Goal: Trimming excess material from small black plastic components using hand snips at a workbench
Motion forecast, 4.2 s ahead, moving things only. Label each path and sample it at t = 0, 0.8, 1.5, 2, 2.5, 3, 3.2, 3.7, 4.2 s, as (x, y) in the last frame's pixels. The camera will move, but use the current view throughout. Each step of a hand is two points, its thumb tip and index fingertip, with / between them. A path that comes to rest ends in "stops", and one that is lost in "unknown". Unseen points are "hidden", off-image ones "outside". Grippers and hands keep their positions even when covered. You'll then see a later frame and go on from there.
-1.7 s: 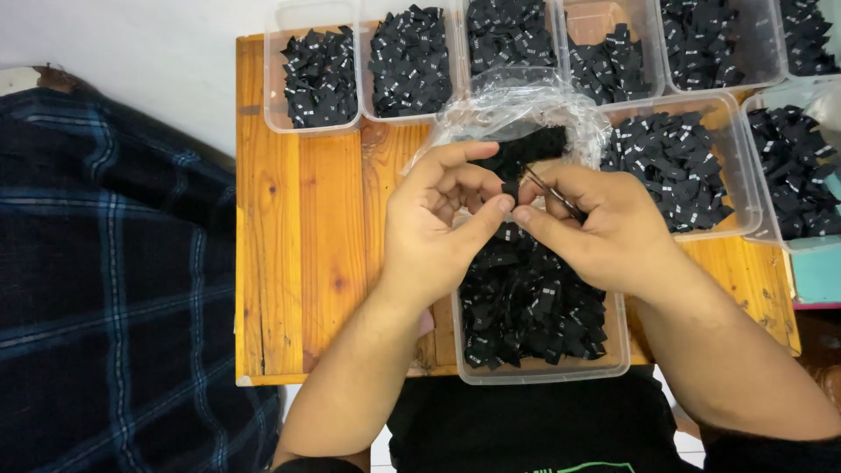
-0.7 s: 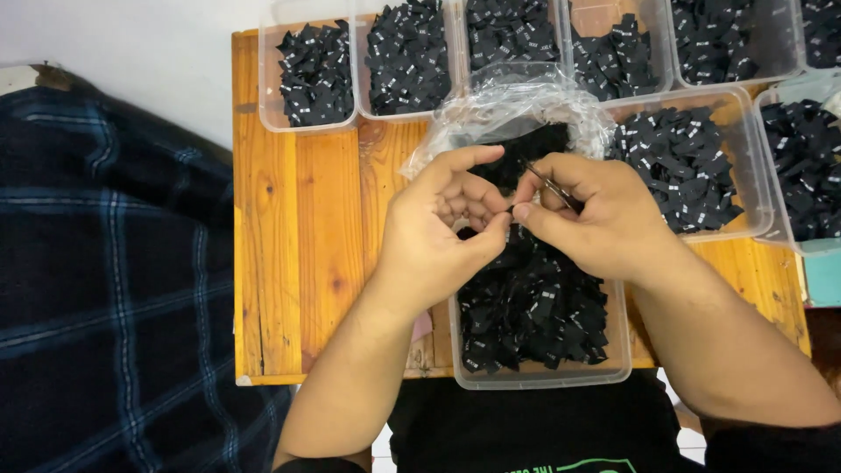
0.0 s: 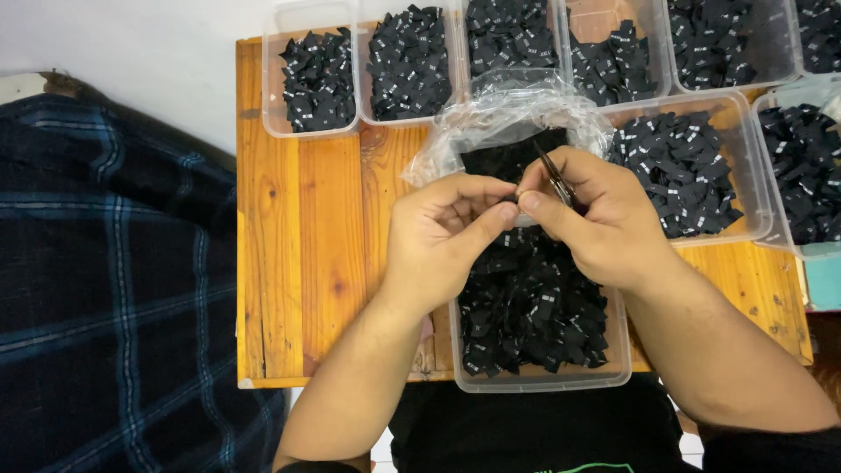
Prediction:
black metal thread snips: (560, 183) (546, 201) (547, 208) (541, 214) (538, 214) (549, 185) (539, 196) (527, 198) (529, 199)
small black label: (514, 198) (501, 204) (508, 210) (504, 212) (502, 211) (490, 191) stops
left hand: (514, 210)/(513, 190) (494, 207)/(502, 196) (502, 215)/(506, 208) (498, 213)/(501, 210) (498, 212)/(500, 209) (488, 195)/(489, 174) (485, 194)/(486, 170) (484, 191)/(487, 180) (491, 191)/(491, 180)
right hand: (527, 196)/(525, 196) (537, 214)/(524, 182) (528, 224)/(518, 197) (525, 231)/(516, 206) (523, 229)/(517, 207) (537, 179)/(522, 178) (528, 193)/(515, 186) (510, 204)/(501, 197) (517, 203)/(507, 197)

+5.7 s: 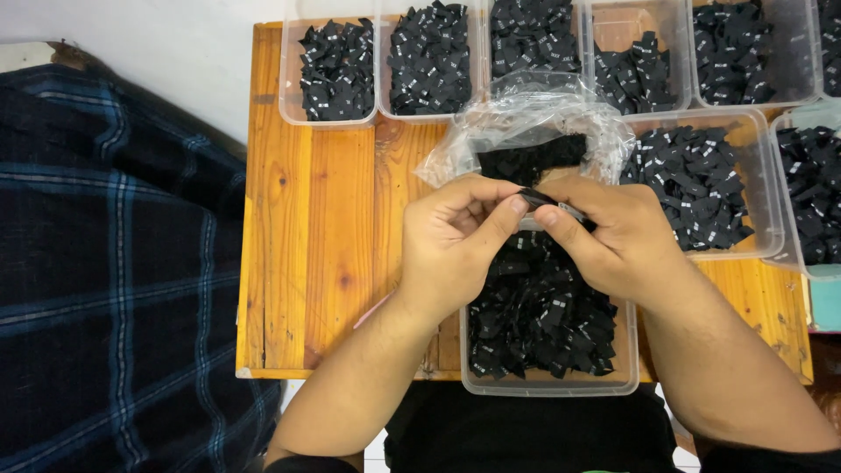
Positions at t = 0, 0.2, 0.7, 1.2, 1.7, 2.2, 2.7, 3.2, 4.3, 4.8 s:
black metal thread snips: (556, 206) (556, 206) (563, 202) (558, 206) (565, 196) (575, 188) (580, 186) (581, 187) (575, 184) (547, 201)
small black label: (522, 194) (522, 195) (523, 196) (523, 198) (524, 194) (503, 179) (506, 193) (499, 180) (517, 177) (520, 188)
left hand: (521, 197)/(522, 187) (519, 199)/(520, 188) (520, 200)/(524, 190) (522, 203)/(524, 192) (525, 197)/(527, 188) (500, 185)/(501, 167) (508, 193)/(508, 190) (500, 183)/(511, 169) (512, 186)/(512, 173) (511, 192)/(516, 184)
right hand: (542, 207)/(528, 200) (540, 208)/(527, 200) (550, 202)/(536, 191) (542, 209)/(529, 199) (555, 198)/(542, 187) (562, 193)/(569, 171) (564, 191)/(566, 155) (566, 195)/(558, 139) (569, 197)/(556, 171) (546, 203)/(532, 200)

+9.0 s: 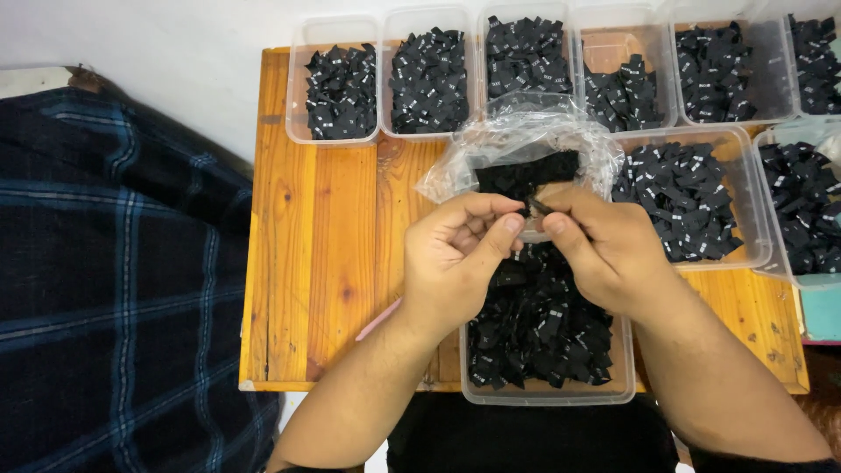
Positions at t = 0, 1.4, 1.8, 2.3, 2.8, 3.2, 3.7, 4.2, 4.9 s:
black metal thread snips: (548, 213) (695, 179) (635, 200) (622, 233) (600, 229) (603, 215) (617, 202) (613, 203) (573, 218)
small black label: hidden hidden hidden (533, 238) (542, 243) (551, 224) (571, 205) (566, 212) (548, 215)
left hand: (514, 217)/(518, 203) (507, 236)/(522, 252) (506, 262)/(522, 250) (522, 238)/(525, 234) (530, 243)/(531, 240) (558, 233)/(561, 220) (570, 204)/(573, 193) (562, 214)/(563, 206) (543, 213)/(546, 211)
right hand: (548, 210)/(527, 212) (681, 187)/(667, 157) (612, 202)/(600, 176) (578, 241)/(563, 219) (559, 243)/(561, 238) (565, 226)/(566, 225) (580, 209)/(580, 205) (583, 208)/(573, 201) (577, 217)/(553, 209)

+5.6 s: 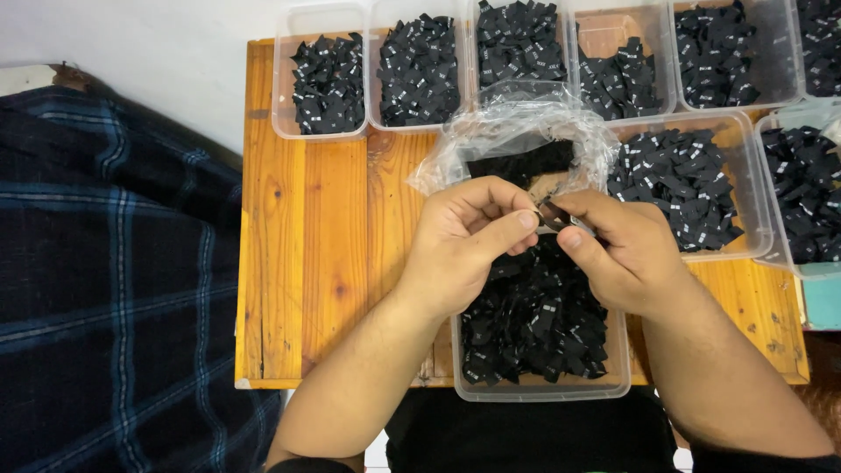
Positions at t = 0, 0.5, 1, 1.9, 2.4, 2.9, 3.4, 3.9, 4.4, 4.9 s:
black metal thread snips: (565, 219) (564, 220) (565, 223) (571, 197) (559, 217) stops
small black label: (539, 215) (540, 217) (542, 218) (533, 197) (541, 208) stops
left hand: (535, 213)/(536, 212) (538, 218)/(540, 216) (540, 219)/(540, 219) (534, 205)/(530, 191) (538, 209)/(537, 200) (541, 209)/(538, 202) (539, 212)/(535, 205) stops
right hand: (567, 216)/(546, 217) (562, 216)/(544, 215) (556, 216)/(541, 214) (581, 196)/(554, 212) (561, 216)/(545, 217) (561, 214)/(546, 224) (559, 215)/(548, 228) (571, 212)/(558, 233) (562, 218)/(553, 235) (561, 219)/(553, 233)

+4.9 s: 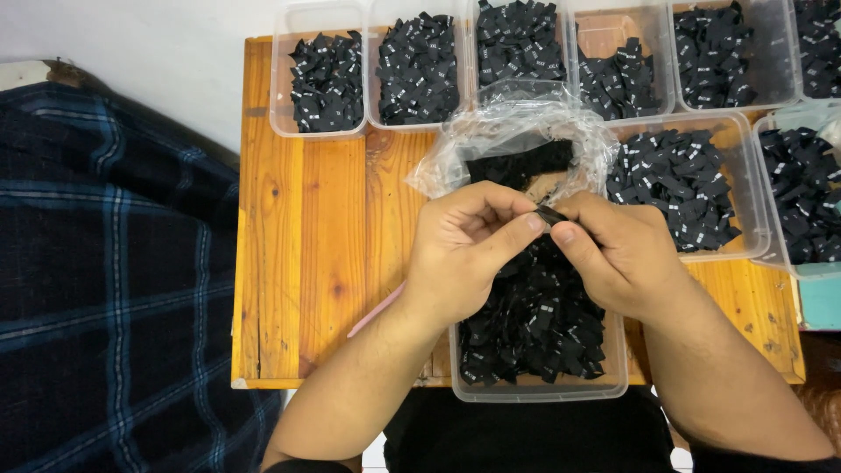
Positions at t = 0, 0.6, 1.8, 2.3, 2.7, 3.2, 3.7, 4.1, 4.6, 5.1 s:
black metal thread snips: (557, 218) (558, 217) (559, 219) (571, 199) (578, 207) (579, 213) (575, 206) (563, 210) (573, 209) (572, 212)
small black label: (539, 212) (539, 210) (539, 209) (537, 199) (512, 184) (508, 197) (526, 189) (529, 193) stops
left hand: (541, 218)/(538, 208) (540, 215)/(540, 207) (541, 214)/(537, 204) (530, 201)/(532, 187) (508, 194)/(507, 180) (511, 202)/(513, 185) (524, 201)/(525, 177) (523, 202)/(528, 194) stops
right hand: (561, 218)/(553, 233) (567, 213)/(557, 235) (560, 211)/(552, 230) (572, 198)/(559, 205) (572, 209)/(580, 187) (568, 216)/(562, 172) (578, 219)/(572, 194) (572, 223)/(558, 199) (574, 223)/(546, 186) (572, 222)/(571, 201)

